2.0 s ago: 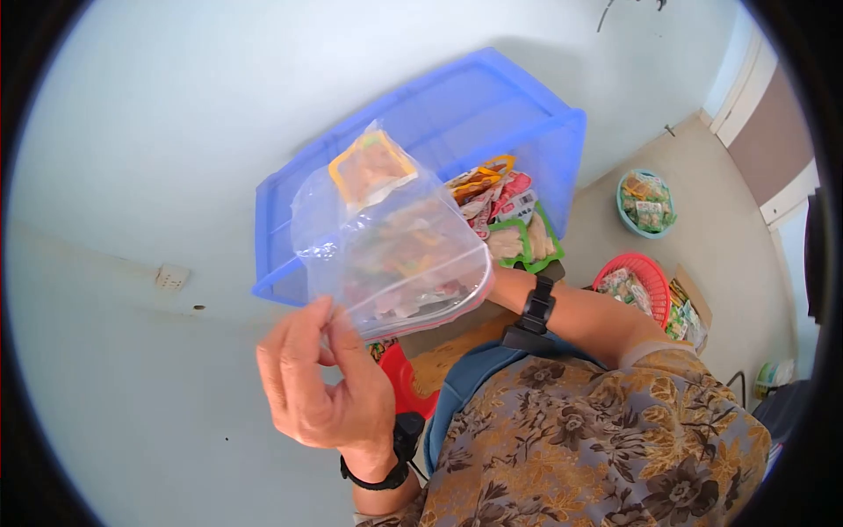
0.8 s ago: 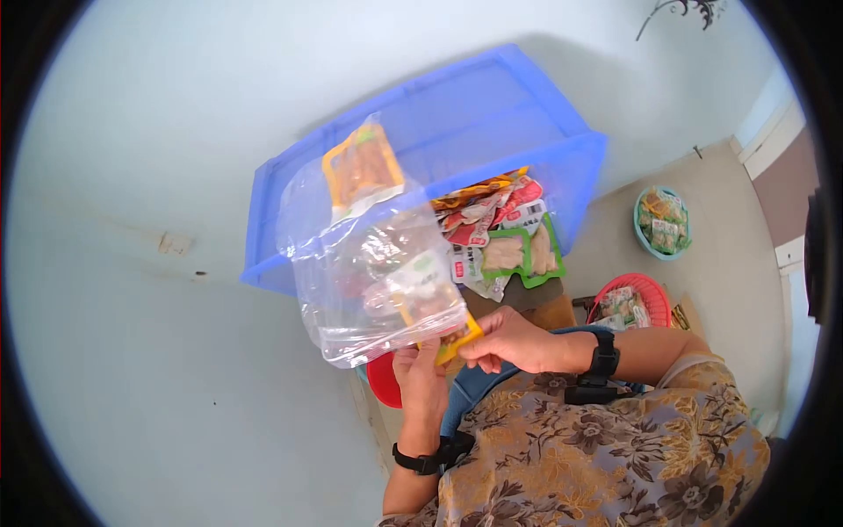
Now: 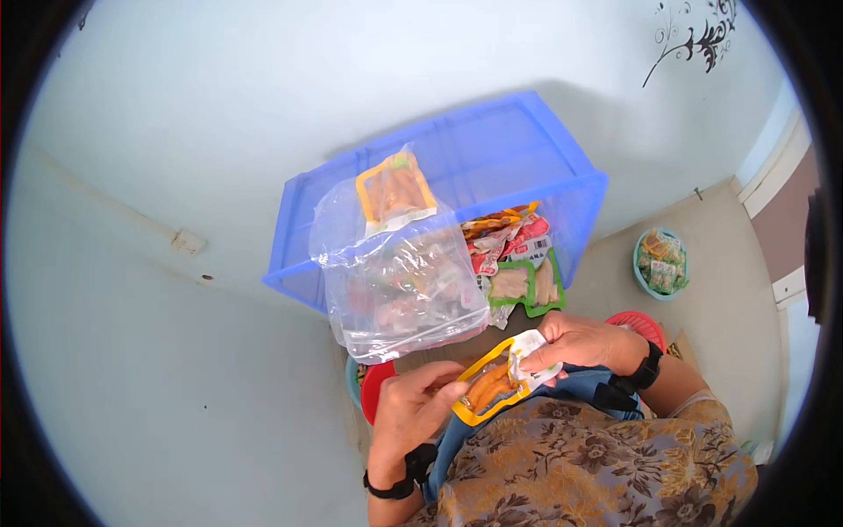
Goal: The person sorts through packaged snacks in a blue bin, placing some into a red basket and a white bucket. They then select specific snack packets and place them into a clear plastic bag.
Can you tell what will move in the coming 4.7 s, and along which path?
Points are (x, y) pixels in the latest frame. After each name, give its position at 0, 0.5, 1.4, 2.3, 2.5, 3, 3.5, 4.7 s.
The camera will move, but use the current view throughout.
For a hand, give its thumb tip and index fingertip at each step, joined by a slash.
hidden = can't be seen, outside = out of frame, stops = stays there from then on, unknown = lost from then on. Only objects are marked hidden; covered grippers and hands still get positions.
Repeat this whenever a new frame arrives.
clear zip bag with yellow snack packets: (398, 261) (403, 259) (386, 247) (395, 247) (401, 249) (397, 255) (398, 252) (403, 259)
yellow snack packet: (506, 377) (495, 394) (411, 269) (361, 218) (344, 228) stops
left hand: (465, 389)/(461, 372) (376, 348)/(349, 343) (353, 348)/(337, 347) (361, 338)/(353, 343) (350, 326)/(342, 332) (330, 303)/(324, 311) (327, 320)/(318, 324) (481, 330)/(487, 306)
right hand: (522, 371)/(533, 382) (529, 439)/(507, 410) (388, 351)/(375, 312) (344, 268)/(350, 267) (388, 370)/(383, 349) (517, 268)/(514, 260) (448, 284)/(445, 277) (580, 356)/(572, 324)

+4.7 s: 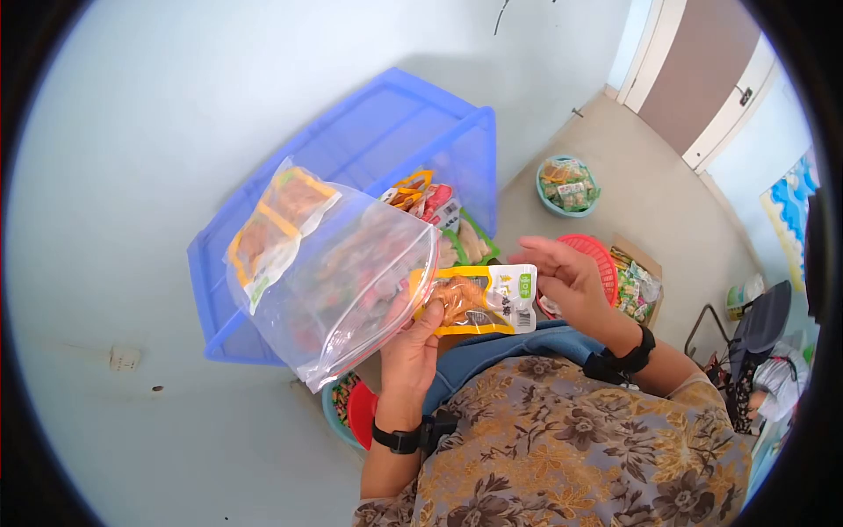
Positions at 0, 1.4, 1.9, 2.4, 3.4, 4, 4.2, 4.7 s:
clear zip bag with yellow snack packets: (332, 270) (332, 270) (324, 251) (314, 245) (304, 246) (306, 240) (307, 242) (316, 240)
yellow snack packet: (261, 257) (261, 257) (255, 257) (246, 260) (244, 263) (241, 261) (240, 262) (250, 257)
yellow snack packet: (474, 299) (545, 294) (494, 331) (383, 280) (406, 264) (319, 203) (322, 210) (303, 200)
left hand: (436, 303)/(430, 279) (497, 349)/(475, 314) (338, 337)/(324, 325) (336, 331)/(322, 324) (335, 326)/(313, 319) (341, 324)/(323, 320) (341, 322)/(324, 321) (358, 319)/(353, 316)
right hand: (542, 279)/(520, 253) (585, 303)/(564, 292) (563, 342)/(524, 335) (420, 337)/(384, 322) (454, 320)/(413, 317) (317, 248)/(294, 216) (335, 255)/(324, 243) (323, 228)/(321, 249)

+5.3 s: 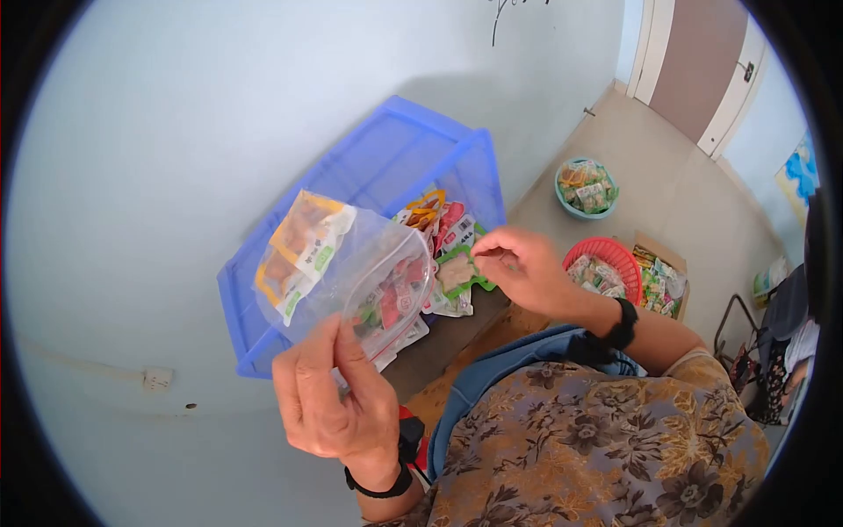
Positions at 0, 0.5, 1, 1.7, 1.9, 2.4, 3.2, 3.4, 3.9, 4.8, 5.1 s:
clear zip bag with yellow snack packets: (342, 274) (339, 279) (342, 283) (342, 283) (342, 283) (342, 283) (323, 270) (320, 271) (313, 274) (314, 271) (327, 282)
yellow snack packet: hidden hidden hidden (458, 266) (482, 281) (531, 369) (425, 344) (374, 338) (284, 310) (266, 294) (243, 302)
left hand: (336, 323)/(331, 319) (317, 338)/(308, 329) (367, 391)/(351, 374) (456, 310)/(426, 290) (466, 320)/(457, 303) (492, 386)/(479, 367) (338, 353)/(324, 352) (343, 355)/(324, 352) (339, 360)/(319, 357) (350, 358)/(331, 351) (346, 392)/(320, 377)
right hand: (483, 266)/(477, 258) (428, 239)/(420, 230) (403, 233)/(402, 232) (478, 260)/(462, 260) (509, 269)/(491, 264) (575, 349)/(566, 347) (481, 376)/(446, 342) (428, 374)/(395, 340) (346, 350)/(309, 330) (291, 321)/(318, 334) (406, 367)/(391, 357)

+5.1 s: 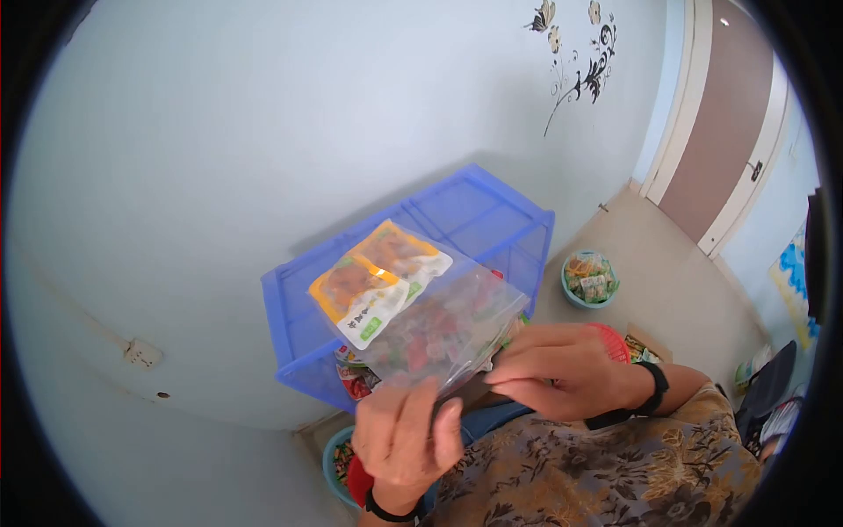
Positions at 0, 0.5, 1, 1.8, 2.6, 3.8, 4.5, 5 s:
clear zip bag with yellow snack packets: (415, 306) (413, 315) (409, 312) (489, 408) (497, 433) (570, 400) (576, 417) (580, 393)
yellow snack packet: (358, 299) (369, 293) (388, 285) hidden hidden hidden hidden hidden
left hand: (448, 397)/(428, 381) (419, 395)/(432, 389) (380, 416)/(380, 414) (446, 472)/(436, 466) (467, 439)/(451, 408) (604, 375)/(591, 382) (594, 405)/(592, 416) (573, 392)/(581, 401)
right hand: (502, 379)/(495, 368) (509, 300)/(501, 287) (513, 286)/(517, 274) (568, 354)/(565, 355) (526, 386)/(524, 389) (593, 405)/(580, 386) (615, 399)/(609, 389) (604, 399)/(594, 395)

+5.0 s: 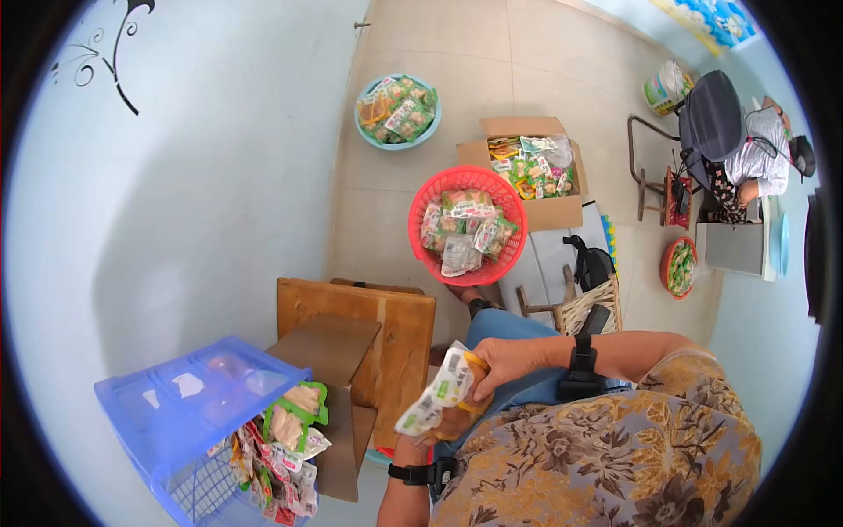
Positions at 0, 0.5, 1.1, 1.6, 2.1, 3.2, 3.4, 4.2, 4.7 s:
clear zip bag with yellow snack packets: (445, 393) (469, 204) (458, 202) stops
empty clear plastic bag: hidden hidden hidden hidden hidden hidden hidden (500, 421) (486, 445)
left hand: (438, 391)/(458, 385) (422, 383)/(432, 384) (426, 400)/(434, 399) (385, 434)/(392, 429) (348, 524)/(351, 520) (489, 463)/(489, 460) (485, 452)/(490, 447) (505, 418)/(514, 425) (491, 453)/(492, 449)
right hand: (478, 401)/(465, 389) (485, 218)/(481, 208) (475, 226)/(467, 210) (397, 298)/(389, 289) (326, 458)/(316, 446) (341, 458)/(333, 457) (352, 452)/(334, 454) (350, 433)/(327, 433) (352, 447)/(337, 454)

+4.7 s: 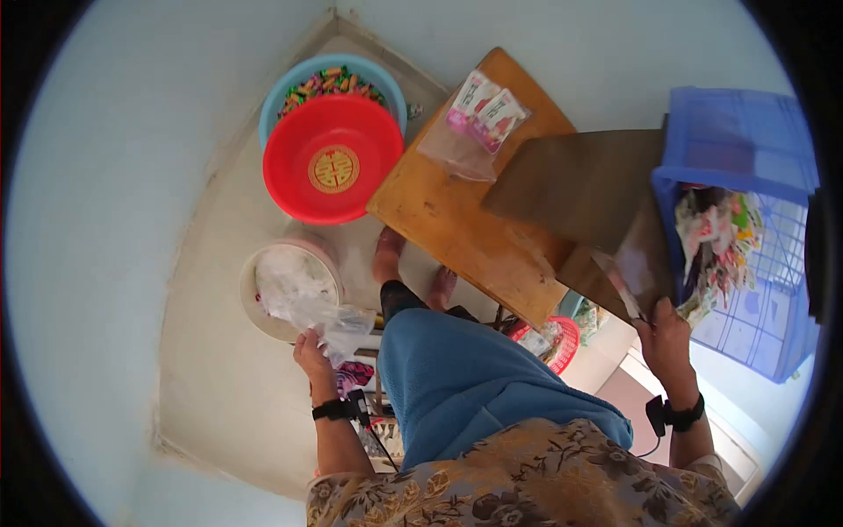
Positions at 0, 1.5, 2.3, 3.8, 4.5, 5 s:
empty clear plastic bag: (332, 327) (696, 429) (697, 432) (726, 390) (727, 374) (744, 410)
left hand: (313, 331)/(317, 332) (744, 422)/(698, 383) (716, 443)/(700, 416) (682, 435)/(707, 421) (689, 417)/(707, 407) (707, 450)/(725, 445)
right hand: (640, 323)/(657, 314) (713, 413)/(708, 412) (715, 402)/(715, 394) (723, 388)/(712, 387) (710, 415)/(713, 375) (707, 429)/(744, 407)

